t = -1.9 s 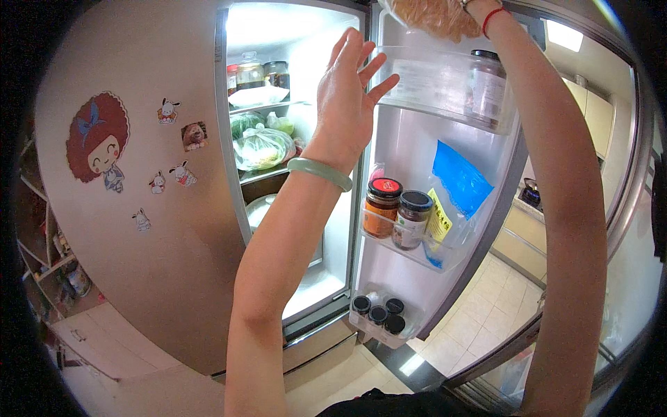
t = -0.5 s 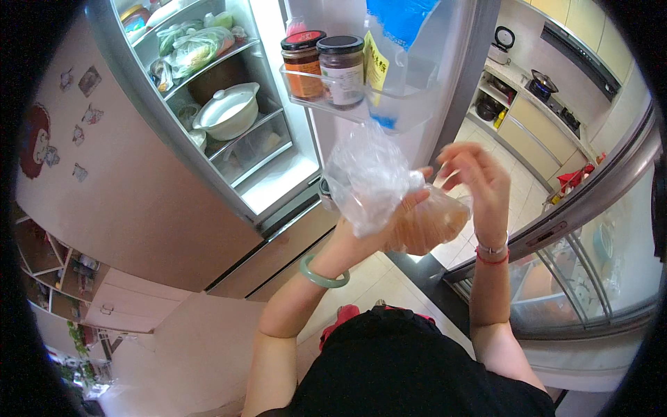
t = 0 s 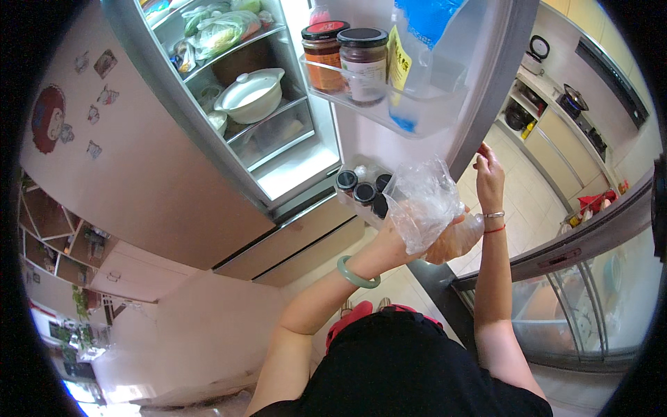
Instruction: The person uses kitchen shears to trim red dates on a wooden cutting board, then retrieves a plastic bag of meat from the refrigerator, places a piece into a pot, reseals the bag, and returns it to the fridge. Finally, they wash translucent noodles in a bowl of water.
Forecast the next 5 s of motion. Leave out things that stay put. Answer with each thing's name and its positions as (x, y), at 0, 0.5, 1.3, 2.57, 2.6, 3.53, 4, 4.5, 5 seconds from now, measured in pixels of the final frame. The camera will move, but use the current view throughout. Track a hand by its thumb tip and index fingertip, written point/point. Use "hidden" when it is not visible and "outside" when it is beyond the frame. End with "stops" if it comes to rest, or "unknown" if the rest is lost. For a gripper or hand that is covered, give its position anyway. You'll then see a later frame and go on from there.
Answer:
clear plastic bag of amber chunks: (436, 217) (413, 234) (273, 261) (222, 211) (223, 211) (462, 122) (496, 99) (500, 76) (494, 66)
refrigerator door with shelves: (415, 99) (418, 92) (282, 110) (286, 98) (286, 98) (286, 98) (286, 98) hidden hidden
left hand: (447, 234)/(466, 214) (436, 242)/(445, 225) (297, 236)/(266, 202) (235, 186)/(238, 180) (236, 186)/(240, 180) (482, 120)/(478, 112) (508, 99)/(505, 91) (508, 77)/(504, 73) (501, 68)/(495, 62)
right hand: (481, 154)/(477, 143) (455, 176)/(456, 177) (282, 206)/(308, 209) (237, 164)/(244, 167) (240, 164)/(245, 167) (483, 116)/(482, 118) (511, 96)/(511, 98) (508, 74)/(510, 75) (499, 64)/(498, 66)

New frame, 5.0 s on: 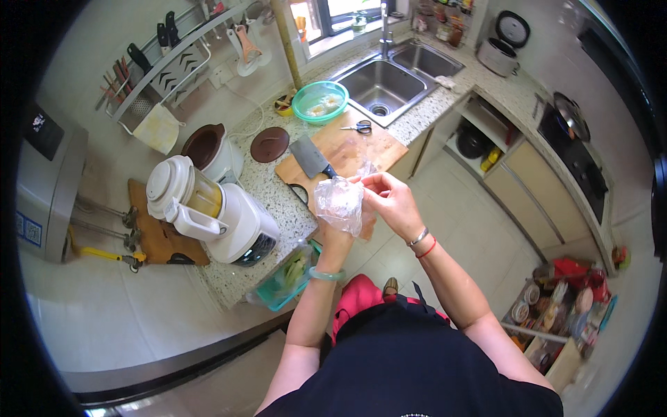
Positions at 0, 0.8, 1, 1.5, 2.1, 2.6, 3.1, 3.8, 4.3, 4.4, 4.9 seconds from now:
clear plastic bag of amber chunks: (346, 203) (338, 145) (340, 144) (340, 143) (343, 153) (346, 152) (344, 153) (341, 148) (341, 149) (342, 152) (343, 155)
left hand: (369, 203)/(357, 182) (346, 138)/(339, 130) (341, 140)/(336, 131) (349, 143)/(333, 138) (341, 150)/(338, 151) (347, 155)/(342, 154) (343, 152)/(338, 149) (345, 156)/(342, 150) (339, 153)/(337, 145) (340, 154)/(337, 149) (348, 163)/(342, 161)
right hand: (362, 193)/(364, 188) (344, 134)/(343, 133) (343, 132)/(342, 131) (338, 137)/(336, 135) (341, 145)/(339, 146) (345, 145)/(342, 146) (343, 147)/(342, 148) (344, 145)/(339, 142) (346, 151)/(343, 147) stops

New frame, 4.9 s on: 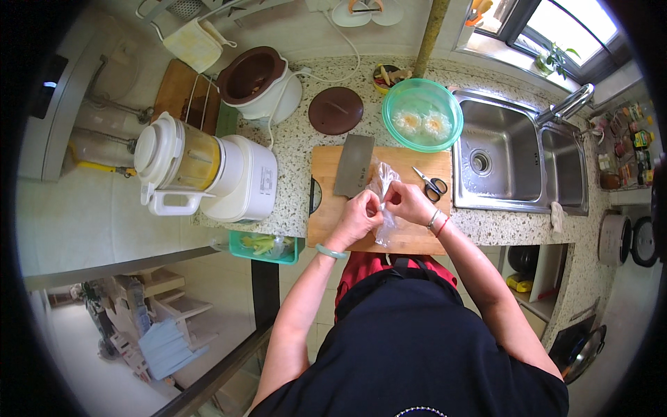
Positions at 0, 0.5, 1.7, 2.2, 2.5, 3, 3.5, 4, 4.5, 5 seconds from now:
left hand: (381, 213)/(377, 206) (376, 209)/(378, 204) (379, 204)/(380, 199) (378, 203)/(374, 198) (380, 202)/(379, 195) (381, 203)/(376, 199) (377, 206)/(372, 201) (382, 209)/(378, 207) (385, 203)/(382, 193) (348, 176)/(321, 159)
right hand: (389, 205)/(391, 201) (387, 205)/(389, 199) (389, 199)/(386, 194) (387, 196)/(392, 193) (389, 194)/(387, 190) (387, 193)/(390, 192) (388, 198)/(384, 190) (393, 185)/(391, 187) (396, 202)/(391, 191) (391, 196)/(400, 191)

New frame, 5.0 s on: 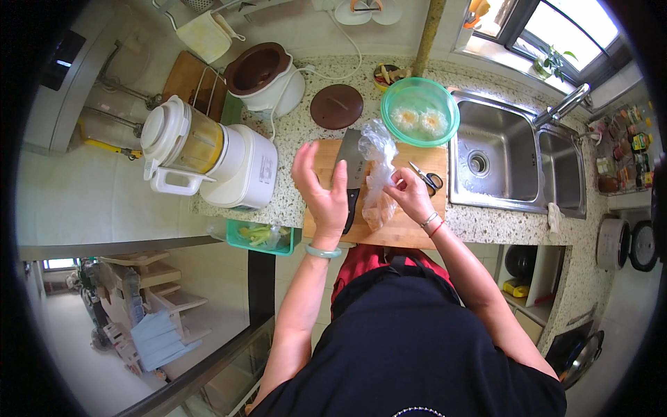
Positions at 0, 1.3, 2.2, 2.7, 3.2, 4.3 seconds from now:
clear plastic bag of amber chunks: (378, 182) (396, 184) (384, 196) (382, 191) (381, 189) (390, 195)
left hand: (343, 162)/(317, 145) (345, 198)/(365, 194) (329, 178)/(340, 180) (364, 195)/(355, 180) (357, 173)/(364, 183) (375, 202)/(379, 186)
right hand: (386, 188)/(395, 183) (416, 167)/(412, 158) (431, 179)/(421, 181) (388, 199)/(379, 193) (391, 191)/(383, 178) (399, 203)/(398, 188)

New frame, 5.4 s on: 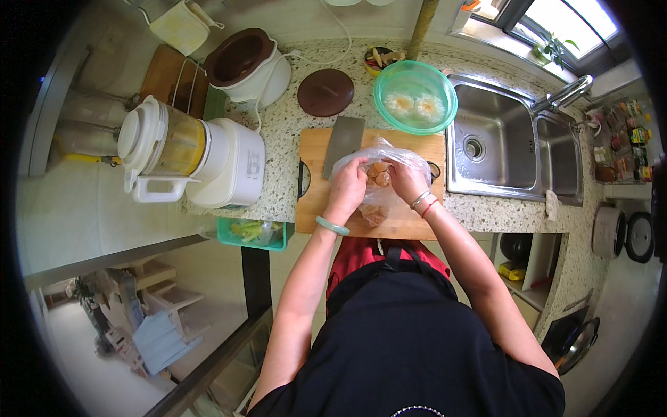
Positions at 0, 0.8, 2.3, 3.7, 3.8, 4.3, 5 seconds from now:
left hand: (361, 169)/(363, 162) (372, 188)/(366, 163) (364, 206)/(368, 183) (364, 186)/(361, 167) (363, 185)/(359, 166) (357, 174)/(358, 167) (383, 189)/(381, 170)
right hand: (388, 166)/(385, 158) (391, 171)/(396, 165) (404, 183)/(389, 171) (379, 167)/(380, 161) (379, 166)/(380, 160) (382, 168)/(379, 158) (391, 175)/(395, 175)

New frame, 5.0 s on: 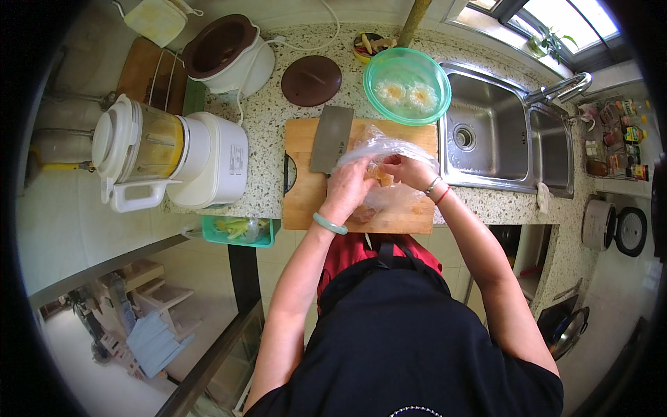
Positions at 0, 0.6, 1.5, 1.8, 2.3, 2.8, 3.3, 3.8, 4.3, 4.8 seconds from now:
handful of amber chunks: hidden (364, 171) (356, 183) (366, 195) (329, 155) (240, 75) (208, 52) (210, 52) stops
left hand: (373, 182)/(370, 162) (371, 178)/(364, 162) (350, 165)/(364, 162) (351, 183)/(368, 173) (306, 149)/(321, 129) (220, 79)/(235, 66) (187, 51)/(212, 43) (185, 49)/(206, 51) (184, 66)/(202, 58) (232, 80)/(247, 67)
right hand: (381, 167)/(384, 166) (397, 161)/(389, 151) (379, 183)/(373, 177) (382, 192)/(377, 178) (345, 152)/(345, 130) (244, 92)/(256, 63) (206, 55)/(215, 46) (234, 60)/(237, 57) (237, 64)/(239, 63) (255, 59)/(250, 59)

